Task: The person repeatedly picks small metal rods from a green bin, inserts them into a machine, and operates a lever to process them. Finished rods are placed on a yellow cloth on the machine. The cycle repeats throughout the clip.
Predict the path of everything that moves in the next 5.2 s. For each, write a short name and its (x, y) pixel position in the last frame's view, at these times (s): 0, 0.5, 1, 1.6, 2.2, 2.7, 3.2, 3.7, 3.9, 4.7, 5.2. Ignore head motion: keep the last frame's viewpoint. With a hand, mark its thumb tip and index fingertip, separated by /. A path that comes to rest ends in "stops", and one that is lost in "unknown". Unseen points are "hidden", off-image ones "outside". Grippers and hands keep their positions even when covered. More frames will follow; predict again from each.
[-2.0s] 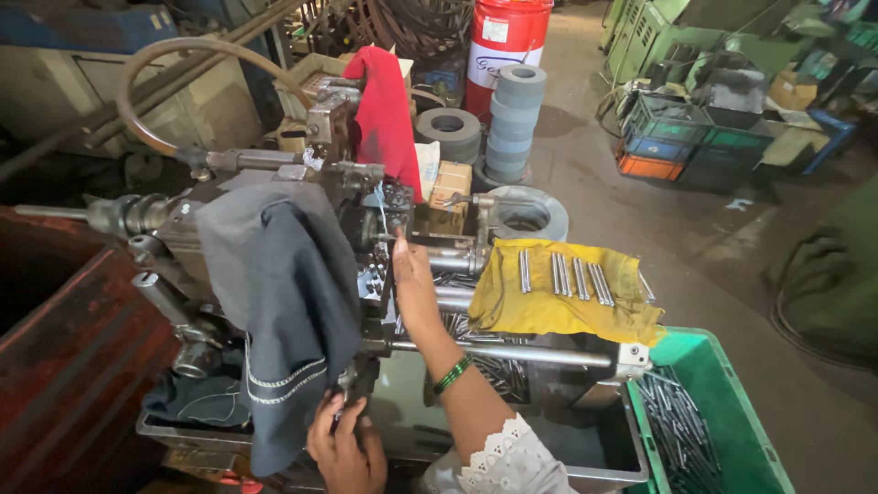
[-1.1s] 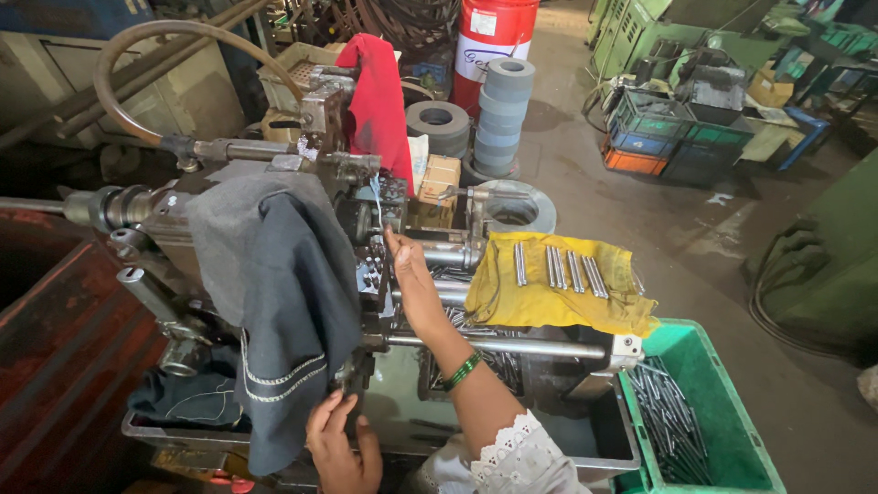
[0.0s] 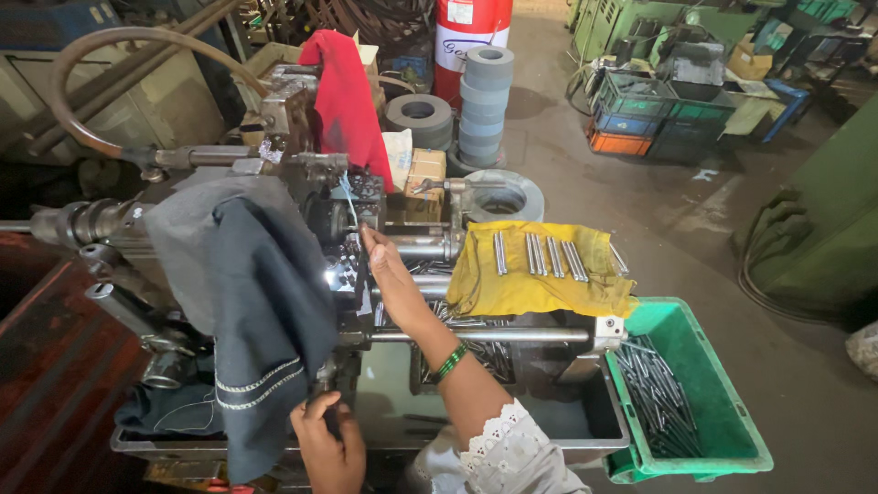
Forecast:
metal machine lever handle: (325, 377) (326, 373) (328, 368) (328, 367) (327, 371) (333, 370) (325, 377) (320, 376) (314, 375) (302, 378) (304, 375)
left hand: (344, 410)/(331, 394) (344, 406)/(331, 387) (342, 412)/(331, 382) (340, 408)/(333, 382) (339, 407)/(331, 384) (341, 407)/(335, 384) (339, 414)/(333, 393) (327, 411)/(325, 400) (323, 413)/(322, 405) (317, 417)/(309, 411) (321, 415)/(311, 409)
right hand: (378, 249)/(362, 227) (378, 251)/(365, 225) (379, 254)/(364, 228) (381, 249)/(364, 229) (386, 243)/(363, 227) (486, 224)/(490, 218) (495, 236)/(512, 232) (680, 300)/(680, 293) (657, 337)/(655, 331) (648, 348)/(648, 349) (638, 359)/(639, 354)

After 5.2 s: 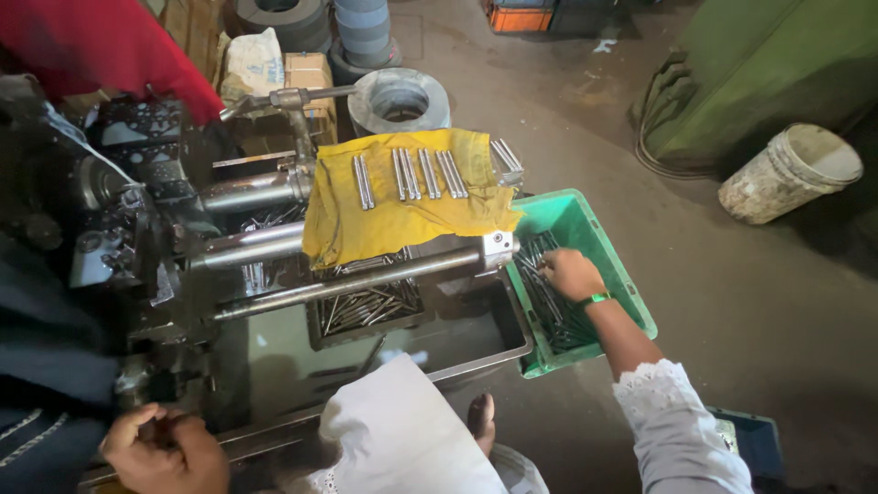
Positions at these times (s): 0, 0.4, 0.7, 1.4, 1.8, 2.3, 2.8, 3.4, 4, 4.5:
metal machine lever handle: (136, 383) (137, 378) (151, 374) (141, 386) (153, 386) stops
small steel rod: hidden hidden hidden (497, 138) (408, 149) (204, 180) (201, 179) (191, 184) (179, 189) (180, 189)
left hand: (173, 421)/(155, 419) (174, 419)/(159, 418) (184, 414)/(168, 401) (180, 421)/(155, 403) (184, 421)/(163, 400) stops
right hand: (542, 272)/(543, 266) (531, 261)/(531, 255) (533, 262)/(534, 257) (486, 146)/(488, 135) (398, 157)/(409, 143) (204, 183)/(206, 181) (197, 183)/(205, 183) (190, 190)/(196, 187) (182, 196)/(184, 189) (180, 200)/(185, 194)

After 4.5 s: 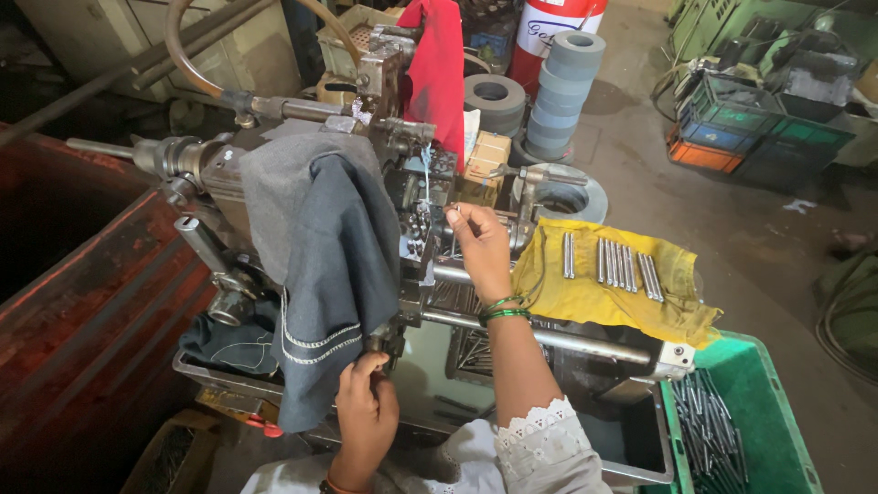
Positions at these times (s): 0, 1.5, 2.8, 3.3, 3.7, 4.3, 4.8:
small steel rod: (451, 209) (429, 201) (453, 209) (450, 201) (443, 205) (428, 204) (426, 204)
right hand: (450, 216)/(450, 213) (433, 199)/(439, 209) (468, 208)/(471, 224) (475, 202)/(466, 197) (467, 205)/(459, 199) (449, 214)/(434, 200) (457, 226)/(434, 208)

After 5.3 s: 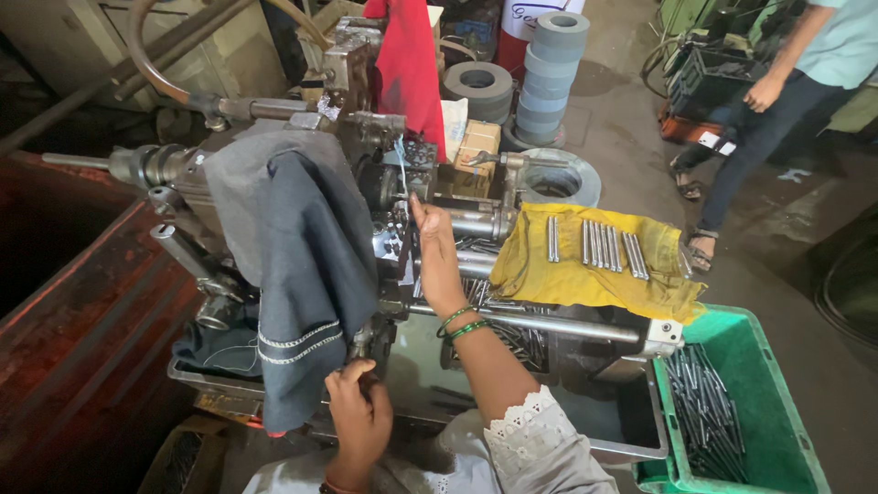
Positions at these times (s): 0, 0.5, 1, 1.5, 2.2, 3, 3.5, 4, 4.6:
left hand: (373, 383)/(369, 362) (373, 384)/(368, 364) (372, 384)/(370, 362) (376, 385)/(364, 356) (367, 389)/(355, 350) stops

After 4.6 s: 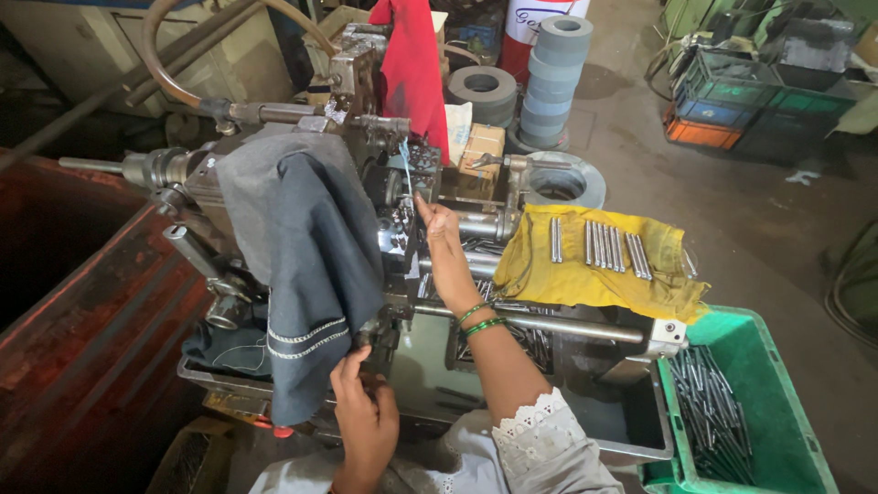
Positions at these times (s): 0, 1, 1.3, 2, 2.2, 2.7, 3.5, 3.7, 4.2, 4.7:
right hand: (438, 218)/(416, 197) (435, 218)/(418, 196) (434, 218)/(418, 198) (435, 219)/(418, 198) (435, 220)/(418, 197) (434, 219)/(420, 197) (589, 215)/(595, 213) (577, 230)/(597, 224) (574, 230)/(594, 221) (571, 226)/(582, 212)

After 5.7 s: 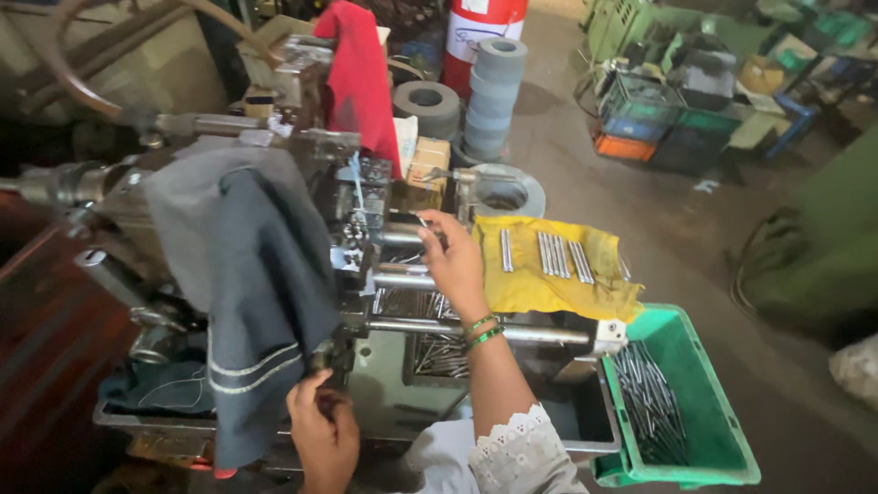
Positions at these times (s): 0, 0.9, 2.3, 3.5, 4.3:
small steel rod: (424, 224) (424, 227) (362, 209) (415, 212) (373, 212)
left hand: (335, 404)/(325, 373) (348, 416)/(337, 388) (336, 399)/(336, 384) (342, 394)/(341, 383) (333, 399)/(337, 387)
right hand: (421, 233)/(423, 216) (419, 237)/(419, 221) (369, 204)/(378, 213) (421, 206)/(427, 220) (398, 212)/(389, 207)

